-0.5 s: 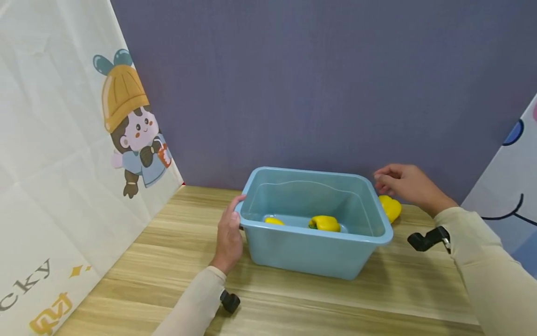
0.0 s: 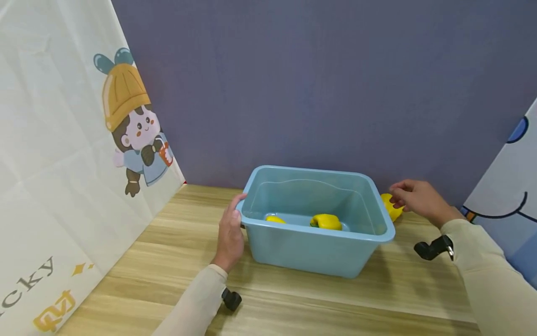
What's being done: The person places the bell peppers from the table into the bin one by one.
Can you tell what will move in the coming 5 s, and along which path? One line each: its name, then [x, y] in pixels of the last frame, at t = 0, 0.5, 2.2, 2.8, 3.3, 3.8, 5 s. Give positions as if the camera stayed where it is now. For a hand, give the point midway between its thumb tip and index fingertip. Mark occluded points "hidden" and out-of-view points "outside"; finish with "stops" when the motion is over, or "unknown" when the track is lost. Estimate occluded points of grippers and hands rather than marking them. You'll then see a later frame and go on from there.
right hand: [394, 190] [399, 199] [396, 204] [395, 203] unknown

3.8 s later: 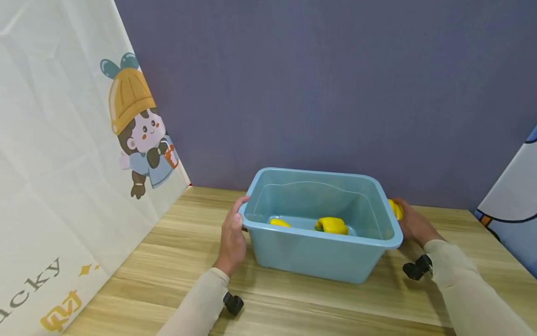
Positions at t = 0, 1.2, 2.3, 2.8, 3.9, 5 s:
yellow bell pepper: [396, 210] [400, 218] [407, 224] stops
right hand: [395, 212] [399, 218] [409, 222] [412, 221] stops

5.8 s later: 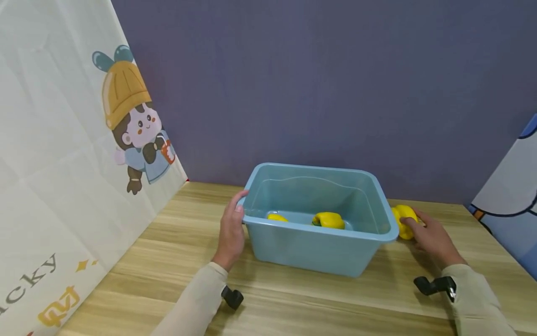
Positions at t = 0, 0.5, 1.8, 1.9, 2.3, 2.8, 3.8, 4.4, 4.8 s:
yellow bell pepper: [404, 221] [406, 217] [406, 206] [405, 204] [405, 200] [406, 193] [406, 185] stops
right hand: [415, 213] [420, 210] [418, 204] [418, 203] [417, 198] [421, 193] [420, 183] [418, 181] [418, 178]

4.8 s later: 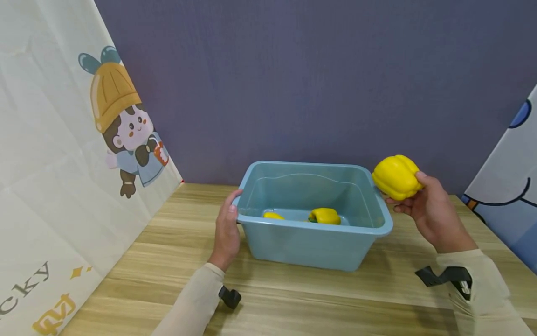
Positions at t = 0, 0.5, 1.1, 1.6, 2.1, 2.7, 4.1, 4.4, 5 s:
yellow bell pepper: [397, 177] [396, 177] [393, 173] [392, 168] [384, 170] [374, 171] [353, 163] [347, 162] [340, 159]
right hand: [411, 172] [410, 171] [405, 168] [404, 164] [394, 165] [385, 167] [364, 156] [358, 153] [349, 149]

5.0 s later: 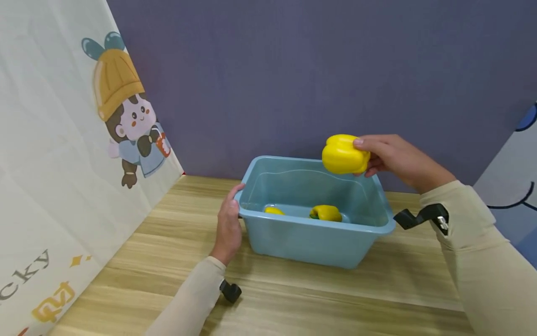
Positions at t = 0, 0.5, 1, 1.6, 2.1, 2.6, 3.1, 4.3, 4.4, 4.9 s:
yellow bell pepper: [346, 155] [335, 158] [328, 162] [324, 166] [323, 171] [322, 173] [312, 187] [285, 201] stops
right hand: [355, 145] [342, 148] [335, 151] [329, 156] [327, 161] [326, 163] [331, 160] [351, 157] [355, 157] [375, 161]

